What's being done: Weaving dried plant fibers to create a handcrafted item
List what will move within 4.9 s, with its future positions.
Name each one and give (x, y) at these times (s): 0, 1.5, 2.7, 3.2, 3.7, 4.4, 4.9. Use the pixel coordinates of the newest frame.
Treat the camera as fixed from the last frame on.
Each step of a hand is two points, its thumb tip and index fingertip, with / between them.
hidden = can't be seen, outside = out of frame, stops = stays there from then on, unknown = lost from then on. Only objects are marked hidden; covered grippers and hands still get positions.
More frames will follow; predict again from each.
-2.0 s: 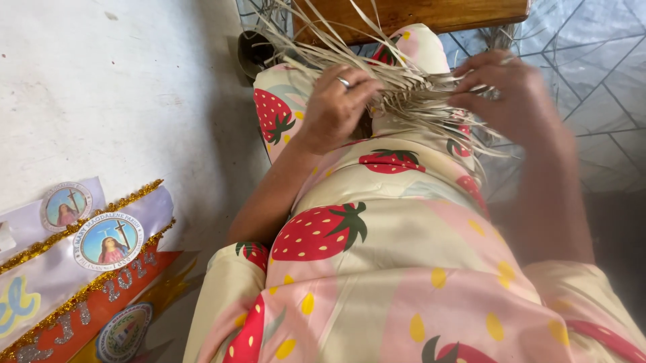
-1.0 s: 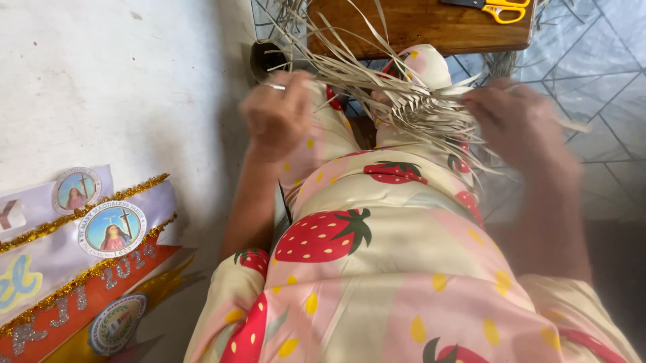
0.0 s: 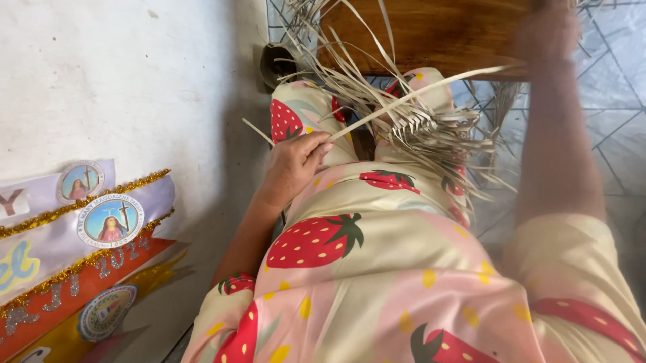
single long dried fiber strip: (389, 107) (445, 115) (412, 119) (387, 128) (348, 32) (428, 114) (440, 111)
yellow-handled scissors: hidden (528, 135) hidden (479, 118) (598, 87) (519, 86) (533, 109)
left hand: (328, 150)/(327, 139) (380, 116)/(372, 117) (403, 142)/(414, 119) (316, 148)/(310, 155) (270, 99)/(266, 102) (369, 136)/(371, 140) (369, 142)/(371, 137)
right hand: (538, 13)/(538, 5) (568, 97)/(551, 89) (410, 117)/(420, 128) (492, 86)/(482, 108) (587, 83)/(579, 80) (554, 44)/(536, 67) (558, 72)/(540, 71)

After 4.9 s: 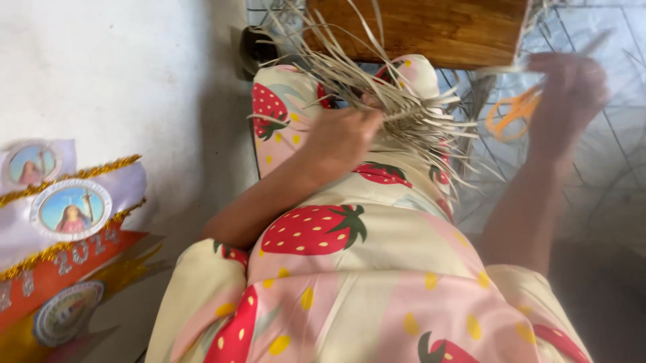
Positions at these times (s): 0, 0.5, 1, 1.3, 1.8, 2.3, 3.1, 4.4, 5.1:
single long dried fiber strip: (439, 99) (438, 80) (293, 82) (407, 95) (428, 100) (406, 104) (426, 127) (434, 127) (434, 59)
yellow-handled scissors: (525, 103) (570, 109) (476, 121) (404, 130) (518, 104) (445, 110) (435, 145) (447, 137) (546, 126)
left hand: (367, 126)/(370, 121) (305, 92)/(296, 95) (271, 81)/(272, 77) (382, 111)/(383, 107) (344, 110)/(336, 109) (350, 117)/(349, 118) (416, 146)/(420, 143) (434, 140)/(424, 147) (325, 54)/(322, 59)
right hand: (550, 69)/(534, 66) (583, 71)/(584, 71) unknown

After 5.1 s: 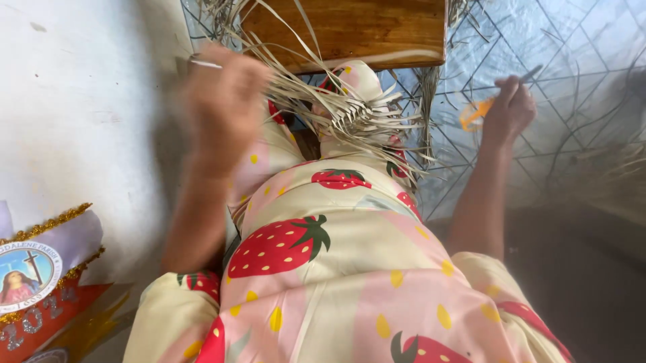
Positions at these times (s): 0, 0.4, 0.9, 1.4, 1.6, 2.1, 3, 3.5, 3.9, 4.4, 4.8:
partly woven bundle of dried fibers: (353, 115) (353, 115) (353, 115) (353, 115) (353, 115) (353, 115) (339, 115) (330, 120) stops
single long dried fiber strip: (353, 61) (379, 99) (368, 104) (239, 51) (319, 203) (270, 159) (226, 157) stops
yellow-handled scissors: (485, 109) (391, 107) (374, 122) (497, 119) (496, 65) (367, 26) (368, 37) stops
left hand: (257, 70)/(255, 75) (354, 97)/(348, 96) (359, 105)/(352, 109) (187, 75)/(174, 86) (279, 177)/(273, 178) (164, 182)/(166, 187) (185, 133)/(182, 130) (348, 125)/(342, 104) (345, 121)/(348, 105) (341, 116)/(340, 99) (342, 117)/(341, 107)
right hand: (510, 79)/(494, 83) (405, 70)/(398, 91) (386, 90)/(382, 103) (513, 87)/(511, 95) (510, 33)/(504, 34) (375, 38)/(372, 16) (374, 120)/(378, 114) (359, 132)/(369, 119) (362, 118)/(363, 107) (367, 105)/(368, 104) (371, 119)/(366, 102)

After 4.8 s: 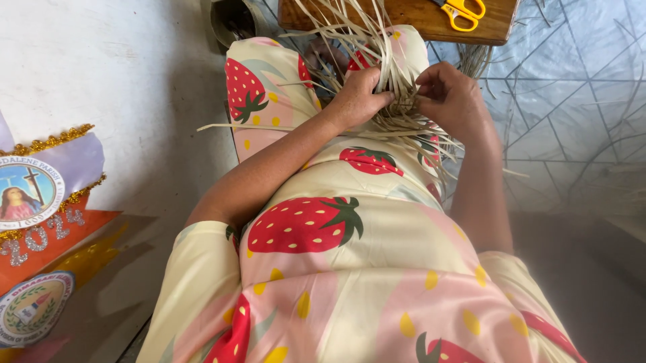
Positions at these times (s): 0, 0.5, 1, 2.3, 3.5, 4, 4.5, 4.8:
partly woven bundle of dried fibers: (402, 101) (402, 103) (404, 104) (398, 112) (400, 115) (398, 115) (402, 102) (399, 101)
left hand: (390, 97)/(390, 86) (399, 99)/(384, 104) (397, 107)/(398, 104) (400, 121)/(400, 105) (402, 135)/(408, 120) (398, 126)/(400, 116) (409, 110)/(414, 96) (408, 109)/(410, 101)
right hand: (423, 106)/(422, 86) (423, 122)/(422, 115) (417, 101)/(420, 96) (412, 111)/(414, 102) (424, 125)/(410, 116) (414, 121)/(409, 112) (420, 105)/(422, 102) (410, 110)/(412, 101)

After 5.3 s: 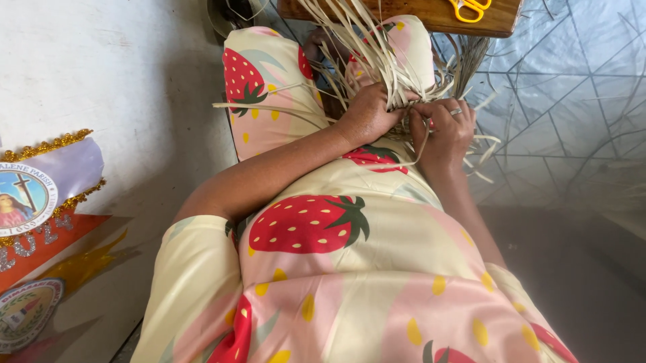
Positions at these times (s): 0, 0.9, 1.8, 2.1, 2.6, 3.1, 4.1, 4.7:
partly woven bundle of dried fibers: (404, 101) (408, 96) (408, 96) (410, 96) (407, 101) (407, 108) (429, 118) (430, 121)
left hand: (411, 110)/(416, 99) (415, 105)/(419, 91) (418, 102)/(399, 106) (416, 101)/(405, 100) (416, 101)/(399, 105) (410, 111)/(401, 108) (416, 146)/(417, 145) (422, 148)/(409, 146)
right hand: (417, 108)/(418, 110) (418, 102)/(422, 101) (418, 102)/(417, 103) (419, 108)/(424, 105) (419, 113)/(420, 110) (424, 109)/(422, 111) (429, 144)/(433, 145) (441, 142)/(446, 153)

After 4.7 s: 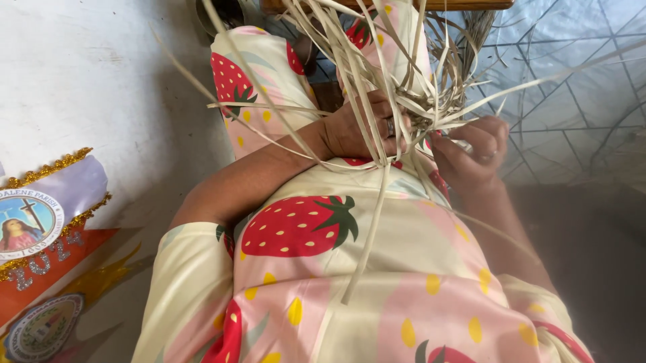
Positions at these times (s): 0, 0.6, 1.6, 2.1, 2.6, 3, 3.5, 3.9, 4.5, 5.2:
partly woven bundle of dried fibers: (416, 111) (414, 110) (399, 108) (399, 111) (396, 109) (397, 110) (397, 111) (399, 109) (408, 104) (411, 105)
left hand: (409, 140)/(397, 139) (407, 137)/(399, 136) (401, 118)/(398, 109) (400, 121)/(394, 115) (405, 114)/(391, 109) (402, 118)/(388, 113) (405, 119)/(386, 113) (409, 113)/(381, 110) (402, 109)/(398, 100) (403, 106)/(394, 92)
right hand: (430, 132)/(435, 143) (421, 136)/(423, 138) (406, 118)/(418, 119) (410, 116)/(414, 113) (407, 113)/(416, 113) (411, 114)/(419, 114) (407, 114)/(415, 109) (404, 112)/(417, 106) (423, 95)/(428, 88) (399, 135)/(393, 133)

